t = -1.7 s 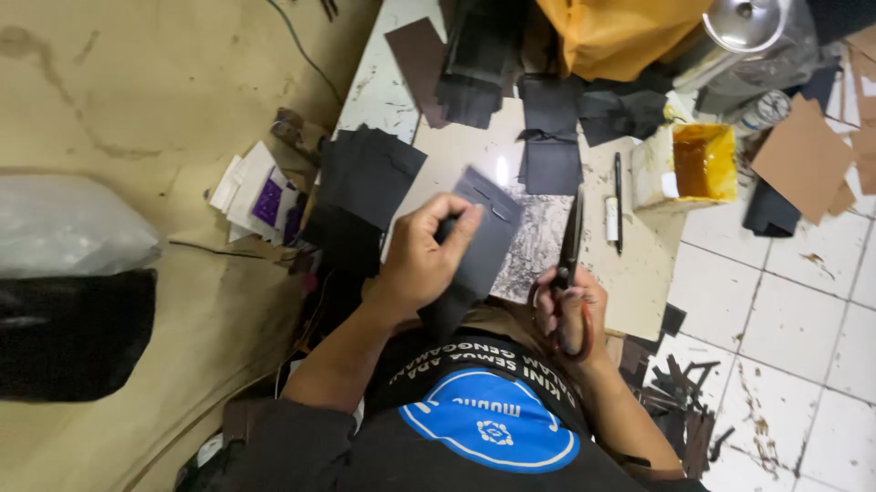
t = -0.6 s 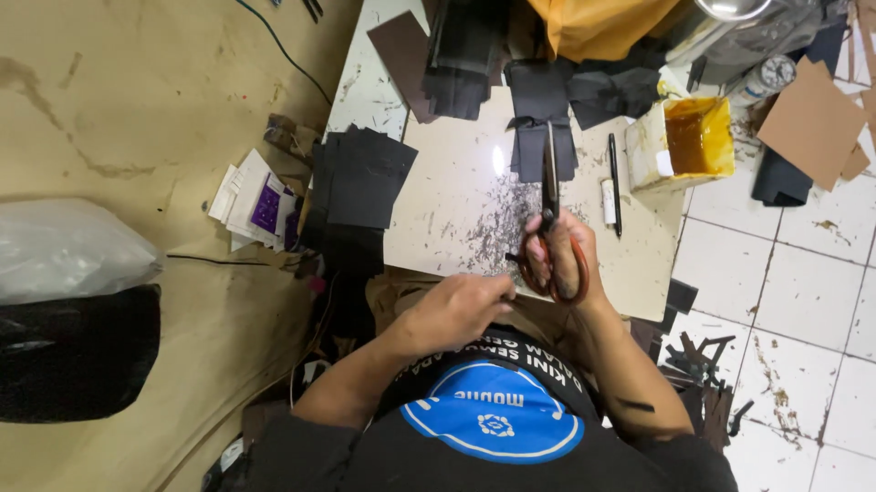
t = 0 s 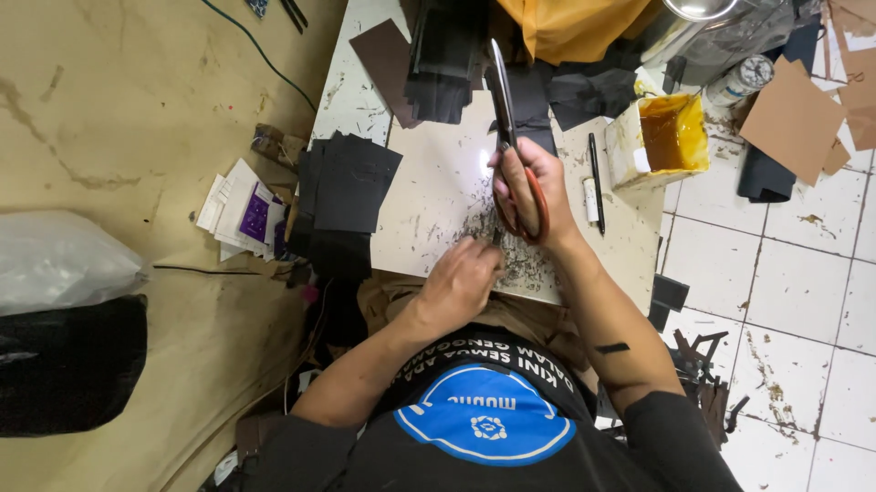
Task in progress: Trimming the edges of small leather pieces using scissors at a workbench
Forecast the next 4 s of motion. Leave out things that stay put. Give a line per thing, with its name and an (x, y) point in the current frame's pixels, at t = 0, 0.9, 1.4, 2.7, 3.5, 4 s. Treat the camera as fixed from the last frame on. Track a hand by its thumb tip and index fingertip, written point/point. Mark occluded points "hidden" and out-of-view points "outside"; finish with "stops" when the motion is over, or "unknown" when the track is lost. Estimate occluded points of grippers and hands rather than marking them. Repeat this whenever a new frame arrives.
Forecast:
red-handled scissors: (509, 148) (482, 125) (499, 127) (506, 114) (500, 123) (538, 192)
stack of brown and black leather pieces: (443, 66) (443, 66) (443, 66) (452, 40) (426, 91) (453, 201)
left hand: (498, 271)/(499, 266) (605, 332)/(595, 321) (504, 218)/(485, 234) (442, 17)/(438, 3) (429, 63)/(397, 30) (455, 201)/(426, 173)
right hand: (508, 149)/(489, 164) (478, 126)/(465, 138) (490, 125)/(477, 137) (493, 115)/(489, 134) (484, 126)/(478, 140) (518, 196)/(516, 201)

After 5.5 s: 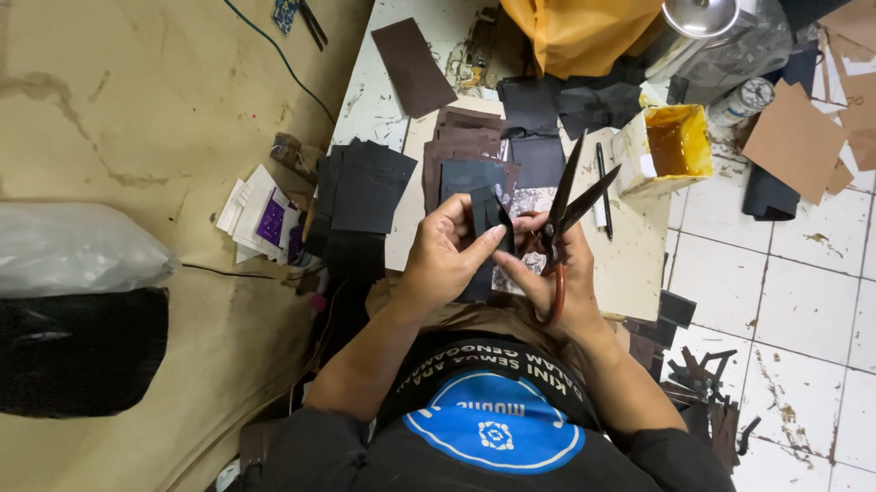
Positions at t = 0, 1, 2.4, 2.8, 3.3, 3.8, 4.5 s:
red-handled scissors: (553, 232) (568, 229) (537, 292) (538, 295) (535, 292) stops
left hand: (500, 226)/(496, 208) (505, 234)/(487, 232) (491, 213)/(484, 208) (489, 215)/(483, 210) (494, 216)/(485, 213) (491, 218)/(485, 214) (495, 224)/(482, 224)
right hand: (498, 256)/(530, 226) (523, 241)/(544, 222) (535, 308)/(522, 307) (539, 307)/(525, 311) (540, 309)/(519, 309) (536, 308)/(520, 314) (549, 303)/(512, 302)

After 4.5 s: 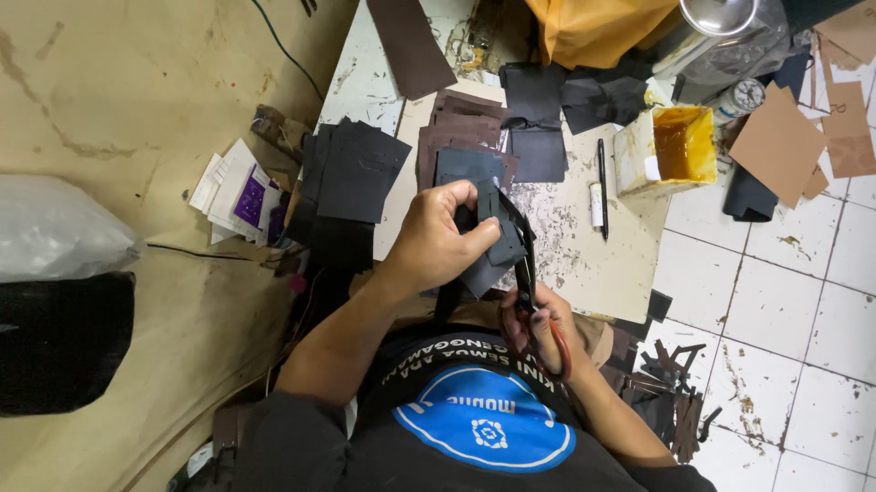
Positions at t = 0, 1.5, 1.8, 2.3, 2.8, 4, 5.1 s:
red-handled scissors: (527, 292) (529, 299) (529, 299) (528, 299) (526, 299) (544, 232) (545, 229)
black leather piece: (494, 243) (506, 255) (505, 255) (504, 255) (502, 255) (401, 223) (343, 186)
left hand: (490, 225)/(477, 224) (501, 236)/(486, 243) (500, 235)/(486, 244) (496, 236)/(486, 244) (494, 238)/(480, 248) (381, 202)/(362, 172) (463, 196)/(438, 169)
right hand: (541, 310)/(502, 303) (540, 303)/(504, 306) (538, 303)/(503, 305) (533, 304)/(505, 307) (534, 307)/(505, 306) (560, 233)/(523, 238) (554, 228)/(524, 235)

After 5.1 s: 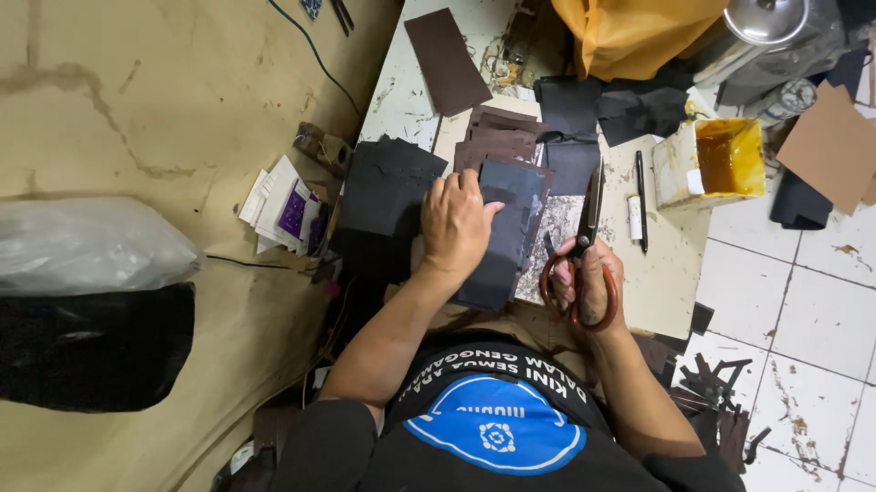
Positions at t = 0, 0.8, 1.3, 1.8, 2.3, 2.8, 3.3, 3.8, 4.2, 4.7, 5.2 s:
red-handled scissors: (583, 243) (590, 246) (587, 252) (576, 255) (593, 252) (587, 254) (589, 255) (582, 258) (583, 262) (580, 263) (577, 266)
black leather piece: (502, 235) (496, 243) (497, 248) (504, 248) (518, 240) (523, 243) (523, 243) (522, 246) (523, 248) (525, 253) (527, 255)
left hand: (499, 210)/(475, 185) (508, 207)/(494, 177) (510, 195)/(493, 183) (523, 223)/(508, 189) (560, 251)/(540, 243) (546, 254)/(546, 236) (543, 253)/(544, 237) (541, 248)/(543, 234) (542, 254)/(546, 245) (527, 266)/(526, 257) (536, 269)/(518, 263)
right hand: (593, 243)/(561, 249) (586, 248)/(562, 250) (566, 259)/(561, 252) (513, 280)/(553, 248) (537, 272)/(568, 244) (542, 264)/(563, 248) (550, 260)/(566, 246) (528, 277)/(560, 252) (541, 269)/(558, 254) (548, 269)/(560, 255) (541, 278)/(557, 258)

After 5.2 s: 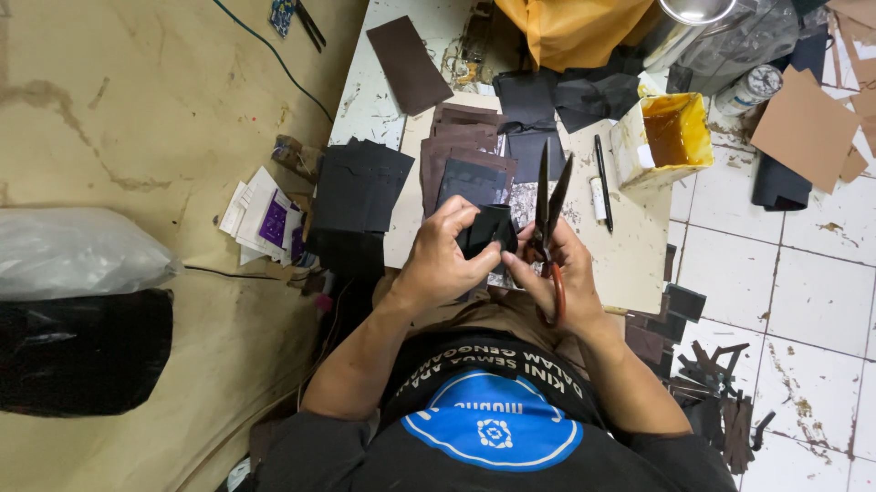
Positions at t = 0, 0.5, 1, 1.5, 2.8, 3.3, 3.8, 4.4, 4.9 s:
red-handled scissors: (541, 242) (538, 246) (540, 244) (550, 244) (527, 288) stops
black leather piece: (489, 232) (489, 233) (487, 234) (483, 227) (481, 217) stops
left hand: (500, 247)/(483, 242) (499, 243)/(485, 239) (496, 243)/(481, 247) (486, 231)/(474, 236) (482, 220)/(469, 230) stops
right hand: (507, 256)/(521, 235) (509, 256)/(519, 241) (505, 261)/(515, 241) (512, 256)/(523, 241) (524, 301)/(504, 289) stops

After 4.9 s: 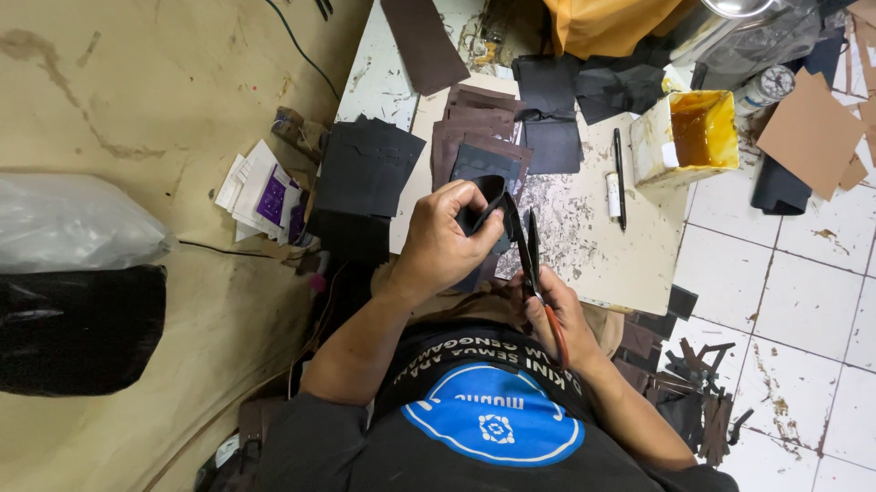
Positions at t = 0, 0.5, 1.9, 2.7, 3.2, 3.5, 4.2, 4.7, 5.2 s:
black leather piece: (494, 209) (492, 204) (493, 196) (495, 199) (494, 199) (493, 199) (513, 219) (497, 208) (512, 228)
left hand: (494, 211)/(481, 220) (493, 211)/(479, 219) (496, 204)/(479, 213) (500, 206)/(488, 215) (500, 206)/(489, 217) (497, 208)/(488, 218) (518, 200)/(509, 216) (497, 206)/(482, 218) (517, 214)/(505, 230)
right hand: (530, 297)/(512, 284) (530, 299)/(514, 287) (527, 297)/(513, 292) (537, 296)/(519, 295) (537, 298)/(517, 295) (536, 297)/(517, 298) (543, 298)/(512, 288) (523, 304)/(521, 286) (543, 310)/(512, 299)

